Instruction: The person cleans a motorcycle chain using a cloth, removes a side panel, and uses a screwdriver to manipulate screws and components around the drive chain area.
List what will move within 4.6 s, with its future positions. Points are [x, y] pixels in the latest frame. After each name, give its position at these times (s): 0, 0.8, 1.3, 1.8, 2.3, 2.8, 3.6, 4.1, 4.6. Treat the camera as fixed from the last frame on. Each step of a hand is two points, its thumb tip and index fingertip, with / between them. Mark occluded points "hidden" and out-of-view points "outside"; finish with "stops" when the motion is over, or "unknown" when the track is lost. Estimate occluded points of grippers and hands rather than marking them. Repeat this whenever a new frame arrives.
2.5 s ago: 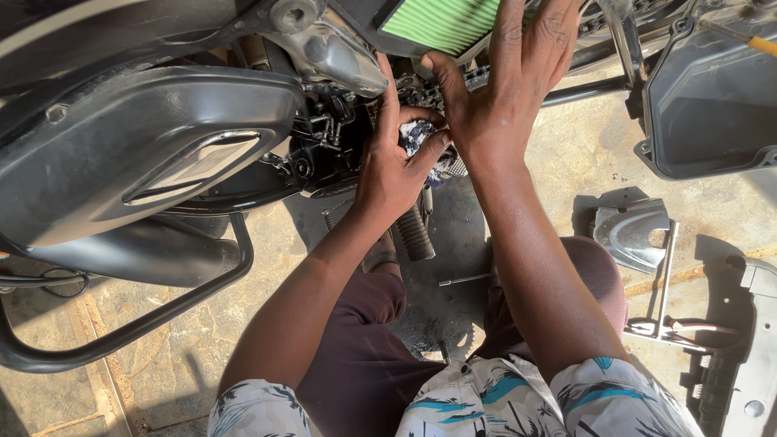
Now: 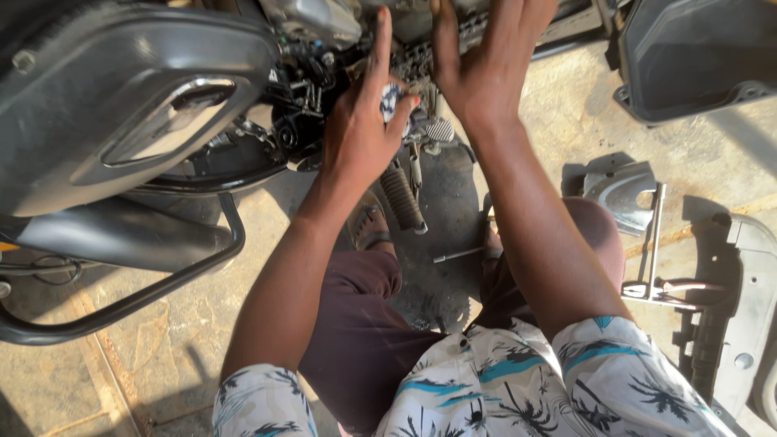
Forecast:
white and navy patterned cloth: [393, 107] [382, 96] [451, 47] [565, 96] [657, 135] [733, 168] outside [633, 200] [413, 207]
black plastic air filter cover: [698, 55] [698, 55] [698, 55] [698, 55] [698, 55] [698, 55] [769, 157] [459, 163] [412, 151]
green-handled screwdriver with yellow shaft: outside outside outside [658, 202] [629, 298] [643, 390] [643, 390] hidden hidden
left hand: [414, 96]/[378, 22] [397, 135]/[359, 33] [429, 138]/[393, 41] [455, 152]/[447, 91] [457, 155]/[457, 107] [458, 212]/[456, 181] [501, 287]/[497, 224] [360, 193]/[365, 146] [304, 244]/[292, 167]
right hand: [447, 4]/outside [387, 102]/[373, 73] [447, 40]/[449, 31] [760, 89]/[769, 70] [642, 266]/[656, 258] [714, 168]/[774, 122] outside [598, 201]/[612, 184] [452, 214]/[431, 196]

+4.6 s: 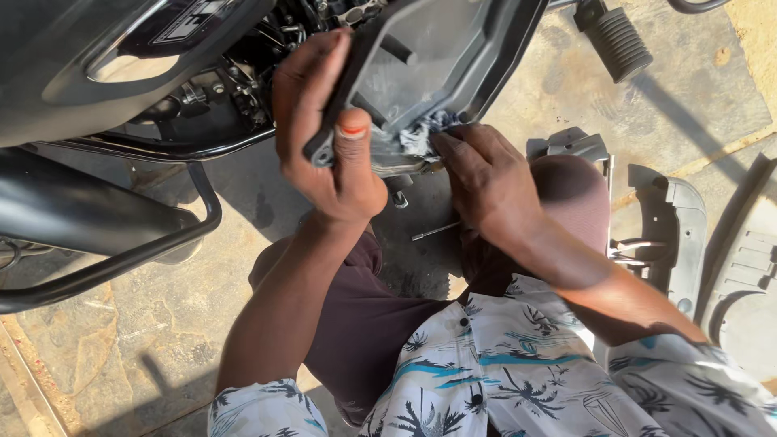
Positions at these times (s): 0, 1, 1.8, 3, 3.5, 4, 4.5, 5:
white and navy patterned cloth: [425, 135] [405, 141] [444, 66] [375, 102] [389, 123] [462, 57] [407, 210] [405, 66]
black plastic air filter cover: [425, 73] [395, 76] [384, 62] [488, 88] [467, 76] [399, 93] [391, 77] [482, 68]
left hand: [350, 118]/[334, 36] [324, 112]/[299, 24] [316, 108]/[288, 29] [349, 133]/[388, 59] [347, 102]/[377, 35] [314, 104]/[324, 33] [296, 101]/[311, 33] [364, 102]/[379, 48]
right hand: [462, 142]/[446, 118] [433, 159]/[408, 135] [482, 96]/[463, 80] [414, 155]/[400, 125] [428, 157]/[416, 129] [502, 88]/[477, 60] [457, 196]/[442, 199] [398, 135]/[393, 109]

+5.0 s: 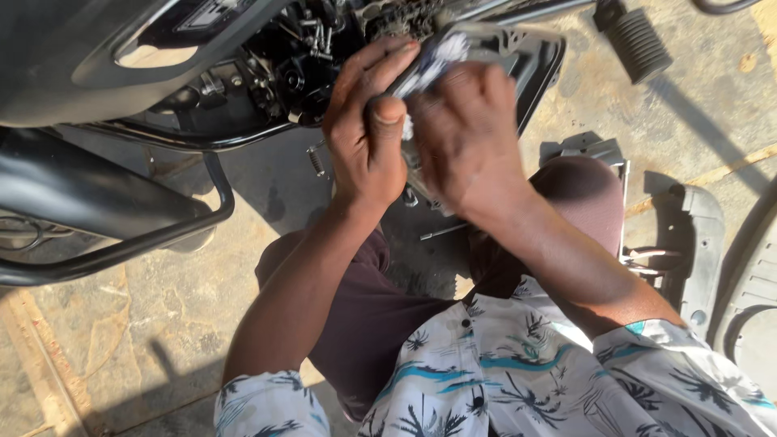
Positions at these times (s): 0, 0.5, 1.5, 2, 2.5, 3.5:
white and navy patterned cloth: [431, 67] [483, 79] [516, 209] [578, 145] [552, 3] [521, 11]
black plastic air filter cover: [510, 73] [427, 96] [426, 90] [561, 4] outside outside
left hand: [390, 100]/[408, 47] [352, 74]/[371, 26] [338, 72]/[350, 28] [381, 91]/[326, 5] outside [402, 13]/outside
right hand: [419, 135]/[416, 109] [512, 113]/[501, 106] [518, 161]/[528, 146] [555, 116]/[568, 99] outside outside

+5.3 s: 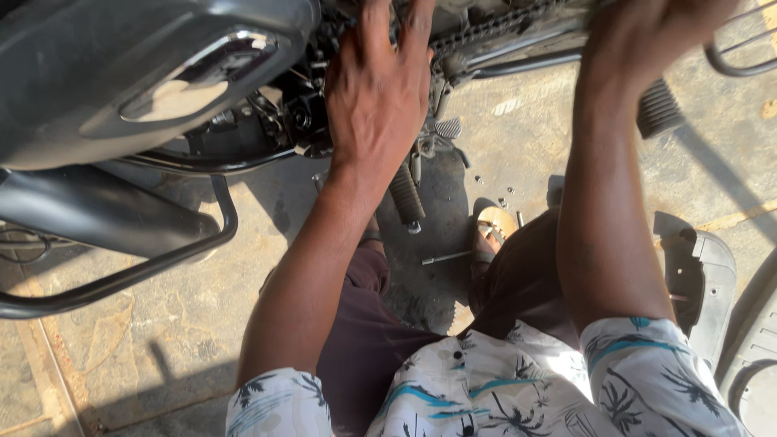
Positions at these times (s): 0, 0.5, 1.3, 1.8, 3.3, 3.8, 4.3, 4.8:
white and navy patterned cloth: hidden hidden [270, 135] [310, 120] [316, 107] [313, 110] stops
left hand: [415, 42]/outside [456, 100]/[440, 34] [301, 109]/[301, 110] [331, 118]/[324, 104] [334, 99]/[330, 87] stops
right hand: outside [606, 9]/[583, 23] [374, 103]/[367, 88] [343, 102]/[343, 51] outside unknown

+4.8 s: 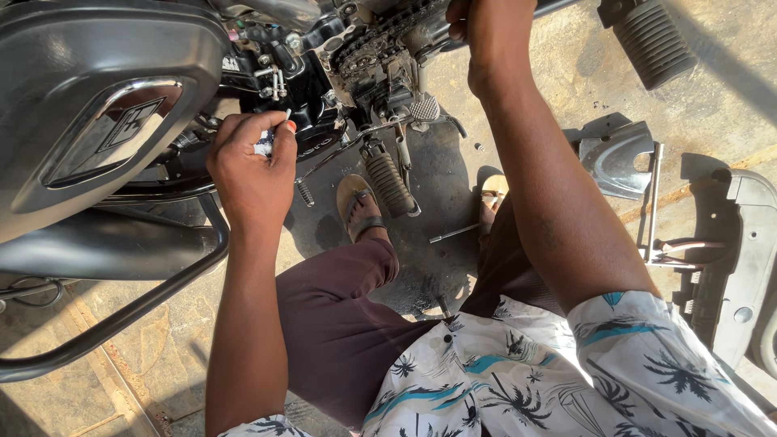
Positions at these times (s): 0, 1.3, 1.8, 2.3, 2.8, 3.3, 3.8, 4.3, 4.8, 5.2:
white and navy patterned cloth: [263, 143] [282, 145] [284, 150] [331, 167] [317, 162] [300, 167] [296, 166] [292, 162] [287, 164] [284, 163]
small silver screw: [288, 115] [303, 117] [315, 115] [332, 106] outside outside hidden hidden hidden hidden
left hand: [288, 125]/[282, 114] [303, 127]/[299, 119] [311, 127]/[306, 117] [331, 127]/[336, 117] [345, 133]/[342, 120] [331, 139]/[328, 124] [328, 138]/[324, 126] [325, 136]/[320, 123] [320, 136]/[315, 123] [316, 136]/[313, 122]
right hand: outside/[458, 9] outside [442, 3]/[436, 61] [356, 116]/[347, 99] outside outside outside outside outside outside

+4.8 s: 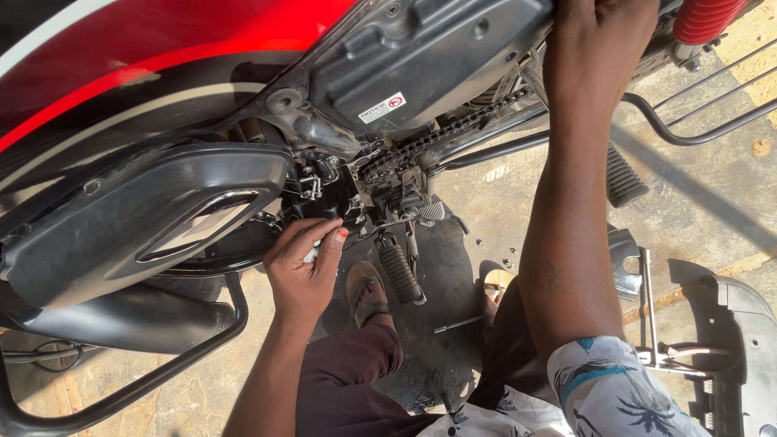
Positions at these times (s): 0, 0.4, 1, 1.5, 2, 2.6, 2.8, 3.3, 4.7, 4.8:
white and navy patterned cloth: [312, 252] [309, 251] [295, 255] [286, 260] [266, 251] [299, 235] hidden hidden hidden hidden
small silver screw: hidden hidden hidden hidden hidden hidden hidden hidden [328, 176] [335, 191]
left hand: [342, 230]/[338, 219] [338, 230]/[336, 218] [324, 230]/[321, 219] [316, 233]/[310, 222] [289, 226]/[282, 218] [315, 224]/[304, 212] [316, 213]/[302, 202] [321, 207]/[311, 211] stops
right hand: outside/[574, 6] outside/[576, 10] [595, 44]/[581, 84] [464, 65]/[501, 116] [403, 140]/[430, 163] [329, 186]/[320, 172] [326, 188]/[322, 173] [331, 182]/[320, 170] [332, 165]/[328, 167] [334, 164]/[328, 170]

